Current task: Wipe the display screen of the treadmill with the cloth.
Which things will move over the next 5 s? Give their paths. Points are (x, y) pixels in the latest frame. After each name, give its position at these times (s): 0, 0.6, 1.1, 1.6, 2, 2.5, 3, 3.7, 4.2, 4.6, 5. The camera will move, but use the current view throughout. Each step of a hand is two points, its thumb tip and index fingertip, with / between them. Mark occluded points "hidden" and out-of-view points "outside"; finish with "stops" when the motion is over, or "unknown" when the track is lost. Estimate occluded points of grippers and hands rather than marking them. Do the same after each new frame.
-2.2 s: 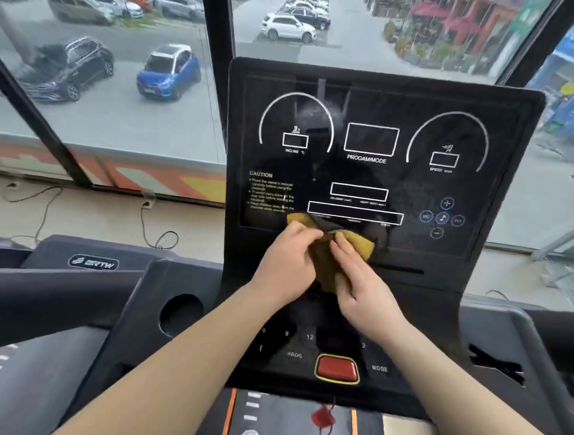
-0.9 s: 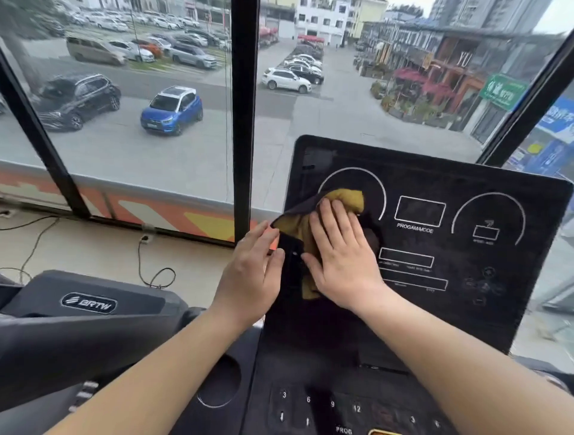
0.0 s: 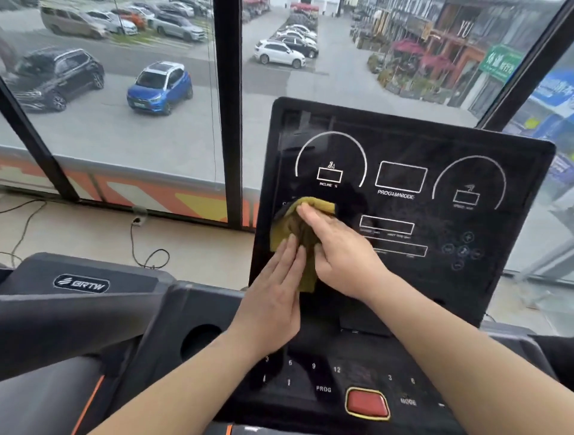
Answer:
yellow and gray cleaning cloth: (300, 231) (425, 144) (489, 209) (487, 294) (470, 375) (368, 380) (294, 388) outside hidden hidden hidden
left hand: (296, 289)/(301, 246) (429, 176)/(441, 140) (500, 217)/(517, 191) (506, 338)/(501, 302) (488, 413)/(488, 381) (349, 379)/(368, 372) (282, 397)/(300, 380) outside unknown
right hand: (319, 244)/(304, 206) (484, 204)/(490, 175) (545, 264)/(549, 240) (535, 316)/(525, 295) (512, 373)/(497, 357) (420, 379)/(411, 364) (358, 390)/(351, 373) outside unknown

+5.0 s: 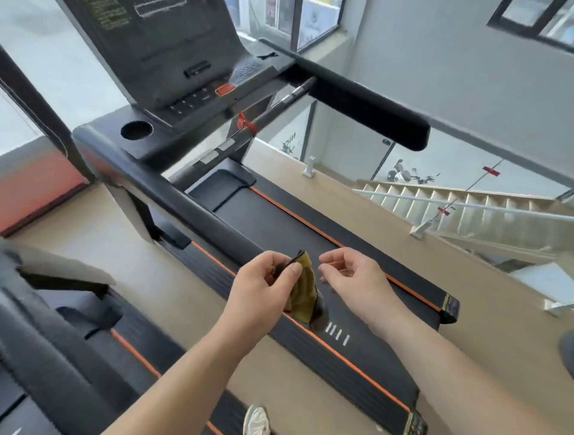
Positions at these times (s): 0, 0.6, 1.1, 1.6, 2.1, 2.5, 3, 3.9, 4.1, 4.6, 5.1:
yellow and gray cleaning cloth: (302, 291) (354, 169) (276, 71) (170, 3) outside outside outside outside outside outside outside
left hand: (299, 263)/(299, 267) (351, 165)/(334, 149) (274, 60)/(274, 62) outside outside outside outside outside outside outside outside
right hand: (324, 264)/(321, 257) (350, 149)/(353, 148) (272, 49)/(275, 49) outside outside outside outside outside outside outside outside

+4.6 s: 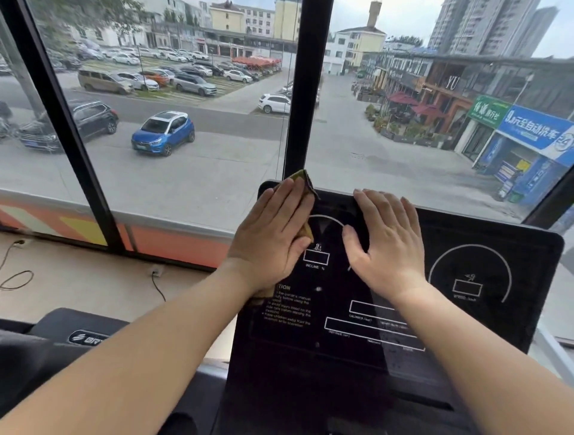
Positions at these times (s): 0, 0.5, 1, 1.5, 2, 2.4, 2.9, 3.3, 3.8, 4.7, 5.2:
yellow and gray cleaning cloth: (291, 226) (341, 246) (386, 275) (439, 295) (453, 271) (465, 317) (484, 341) (493, 363) (489, 384) outside outside
left hand: (304, 233)/(303, 190) (358, 255)/(362, 214) (397, 308)/(410, 267) (447, 322)/(462, 282) (480, 281)/(494, 241) (485, 342)/(503, 303) (502, 367)/(527, 332) (519, 391)/(534, 348) (513, 414)/(520, 367) outside (324, 427)/(335, 423)
right hand: (348, 227)/(357, 191) (440, 238)/(445, 205) (470, 247)/(489, 206) (523, 254)/(529, 222) (533, 256)/(534, 221) (530, 260)/(537, 221) (553, 352)/(538, 318) (559, 383)/(538, 355) outside/(542, 413) outside/(472, 427) outside/(439, 414)

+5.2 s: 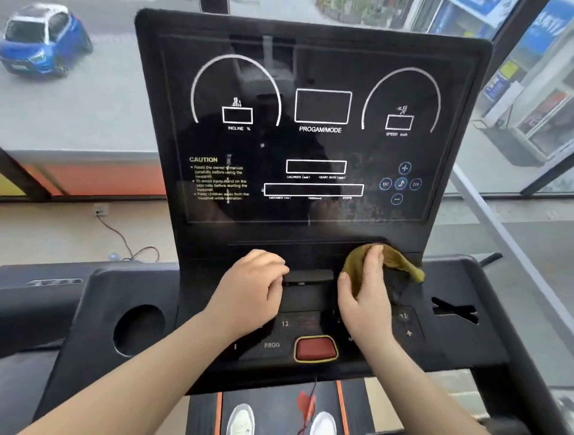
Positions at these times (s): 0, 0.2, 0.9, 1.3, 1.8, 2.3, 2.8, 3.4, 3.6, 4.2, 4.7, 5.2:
yellow and gray cleaning cloth: (378, 269) (344, 271) (246, 273) (206, 246) (328, 239) (361, 230) (299, 191) (232, 208) (208, 277) (207, 309) (220, 286) (225, 280)
left hand: (277, 278)/(286, 273) (243, 288)/(254, 281) (153, 294)/(167, 278) (152, 298)/(166, 280) (221, 267)/(233, 251) (278, 256)/(290, 243) (236, 247)/(248, 236) (165, 271)/(178, 258) (168, 297)/(180, 284) (148, 323)/(161, 302) (138, 327)/(156, 308) (136, 333)/(154, 312)
right hand: (345, 273)/(375, 246) (292, 272)/(328, 244) (219, 297)/(233, 263) (213, 279)/(195, 250) (335, 265)/(320, 237) (362, 253)/(353, 224) (258, 234)/(266, 192) (201, 256)/(199, 217) (199, 322)/(194, 288) (203, 320)/(207, 309) (175, 321)/(192, 281) (182, 322)/(196, 279)

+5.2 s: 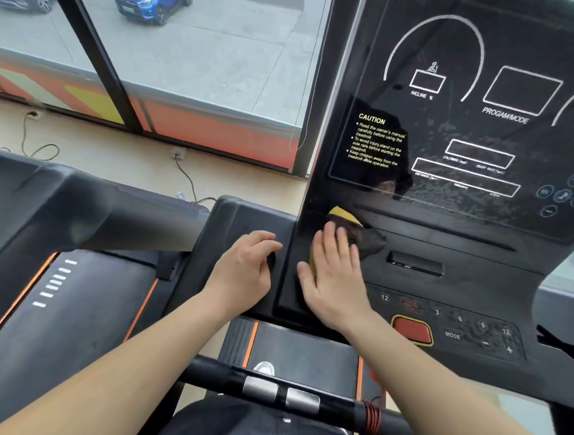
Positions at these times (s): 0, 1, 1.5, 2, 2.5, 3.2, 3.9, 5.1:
yellow and gray cleaning cloth: (346, 239) (296, 247) (350, 264) (365, 267) (401, 244) (502, 313) (520, 344) (508, 338)
left hand: (260, 260)/(276, 247) (252, 242)/(270, 224) (313, 257)/(326, 249) (365, 311)/(373, 281) (383, 253)/(415, 244) (569, 367)/(553, 325) (570, 380)/(560, 347) (541, 366)/(526, 324)
right hand: (301, 263)/(315, 231) (283, 272)/(289, 236) (311, 294)/(323, 255) (408, 265)/(394, 259) (498, 288)/(483, 282) outside (566, 362)/(551, 333) (568, 356)/(557, 333)

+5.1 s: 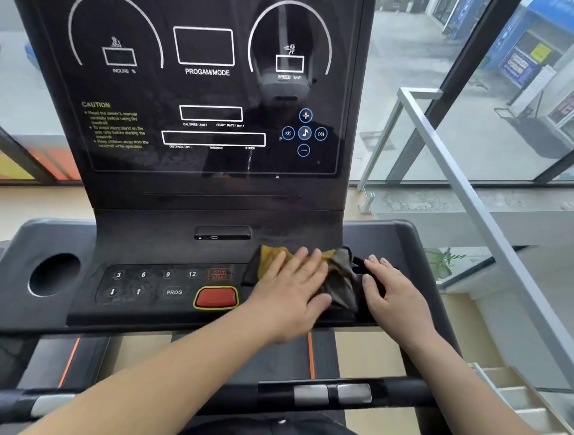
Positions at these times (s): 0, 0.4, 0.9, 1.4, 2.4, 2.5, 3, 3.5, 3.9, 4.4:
yellow and gray cleaning cloth: (305, 276) (296, 267) (134, 265) (106, 249) (212, 210) (248, 213) (332, 260) (329, 264) (319, 281) (310, 269)
left hand: (328, 293)/(325, 259) (317, 298)/(321, 268) (147, 292)/(160, 260) (113, 265)/(133, 242) (222, 229)/(222, 208) (260, 237)/(263, 212) (343, 299)/(350, 280) (323, 272)/(333, 251) (312, 284)/(322, 261) (332, 292)/(327, 263)
right hand: (367, 277)/(364, 259) (358, 263)/(358, 253) (228, 273)/(237, 264) (186, 260)/(188, 252) (271, 242)/(265, 231) (299, 244)/(296, 230) (363, 275)/(359, 260) (367, 269)/(363, 256) (363, 271)/(363, 257) (359, 270)/(363, 256)

